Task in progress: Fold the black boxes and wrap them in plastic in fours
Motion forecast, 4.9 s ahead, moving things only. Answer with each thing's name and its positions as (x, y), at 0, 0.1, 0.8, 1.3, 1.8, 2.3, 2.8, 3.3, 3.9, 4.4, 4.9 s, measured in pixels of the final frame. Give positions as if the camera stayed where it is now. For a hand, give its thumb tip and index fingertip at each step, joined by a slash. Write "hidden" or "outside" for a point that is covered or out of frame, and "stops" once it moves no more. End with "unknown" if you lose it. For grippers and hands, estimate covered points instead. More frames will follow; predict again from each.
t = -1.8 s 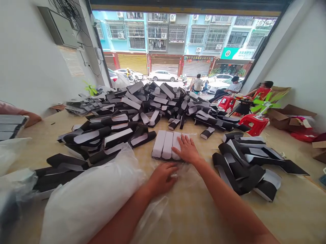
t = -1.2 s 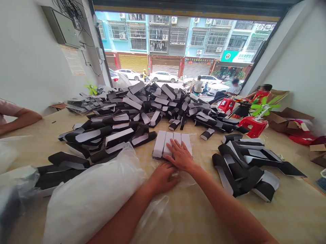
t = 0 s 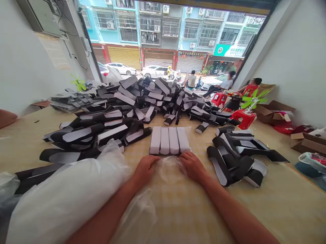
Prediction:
left hand: (151, 165)/(160, 161) (153, 166)/(162, 160) (147, 161)/(150, 158) (148, 162)/(152, 164) (146, 161)/(152, 158) (154, 158)/(155, 164) (150, 158)/(154, 162) (144, 158)/(151, 156) (146, 154)/(152, 166) (150, 156)/(155, 165) (158, 165)/(157, 180)
right hand: (179, 162)/(176, 160) (182, 158)/(177, 156) (182, 158)/(181, 152) (179, 167)/(179, 160) (192, 153)/(190, 155) (179, 160)/(176, 150) (194, 152)/(191, 150) (199, 156)/(195, 159) (187, 160)/(190, 168) (195, 156)/(191, 160) (189, 159)/(190, 167)

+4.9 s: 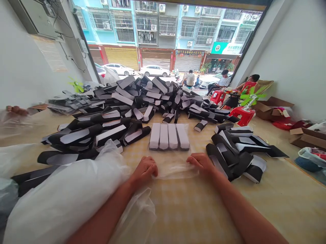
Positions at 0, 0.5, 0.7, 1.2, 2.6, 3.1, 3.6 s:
left hand: (157, 164)/(157, 179) (157, 160)/(158, 175) (157, 160)/(159, 174) (159, 161)/(158, 175) (162, 167)/(166, 171) (145, 153)/(152, 160) (155, 158)/(158, 163)
right hand: (188, 157)/(189, 165) (161, 154)/(158, 152) (160, 148)/(163, 153) (161, 151)/(152, 148) (160, 150)/(159, 138) (189, 167)/(189, 167) (192, 162)/(194, 165)

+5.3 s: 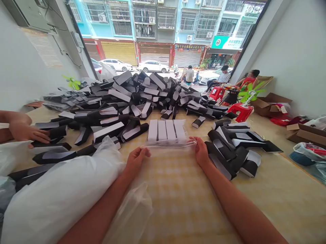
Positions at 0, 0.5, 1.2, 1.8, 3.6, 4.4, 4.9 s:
right hand: (198, 138)/(189, 139) (193, 138)/(191, 144) (193, 140)/(191, 142) (197, 143)/(195, 137) (203, 139)/(200, 148) (194, 141)/(193, 145) (195, 142)/(190, 147)

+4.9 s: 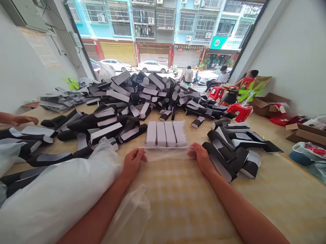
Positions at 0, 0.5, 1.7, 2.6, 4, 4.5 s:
left hand: (144, 148)/(145, 154) (145, 148)/(144, 153) (143, 152)/(141, 152) (160, 167)/(164, 157) (149, 156)/(152, 154) (144, 151)/(145, 149)
right hand: (195, 142)/(190, 148) (189, 145)/(191, 154) (192, 153)/(190, 151) (174, 176)/(167, 161) (186, 159)/(185, 153) (189, 150)/(188, 152)

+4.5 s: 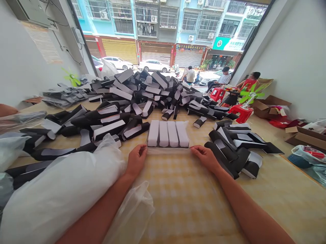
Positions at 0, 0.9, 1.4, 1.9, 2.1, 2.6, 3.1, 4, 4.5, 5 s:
plastic-wrapped pack of four boxes: (168, 136) (168, 136) (168, 136) (168, 136) (168, 136) (168, 137) (169, 139) (167, 139) (171, 141) (175, 139)
left hand: (147, 149)/(147, 147) (146, 152)/(149, 153) (149, 153)/(153, 150) (151, 155)/(153, 153) (150, 152)/(153, 152) (148, 151)/(149, 152) (148, 153)/(148, 154) (147, 153)/(144, 143) (149, 154)/(150, 148) (152, 155)/(152, 150)
right hand: (192, 149)/(190, 151) (190, 150)/(190, 152) (188, 153)/(185, 153) (188, 151)/(186, 153) (189, 150)/(187, 153) (189, 151)/(190, 151) (188, 151)/(189, 151) (187, 152)/(193, 153) (192, 146)/(194, 151) (190, 144)/(189, 145)

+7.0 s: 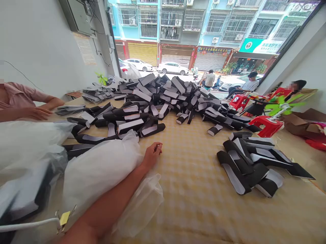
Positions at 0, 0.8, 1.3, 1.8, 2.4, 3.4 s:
empty clear plastic bag: hidden (138, 135) (155, 127) (159, 124) (163, 124) (173, 139)
left hand: (161, 145)/(163, 146) (168, 156)/(168, 160) (168, 152)/(170, 153) (150, 141)/(148, 139) (151, 141)/(146, 137) unknown

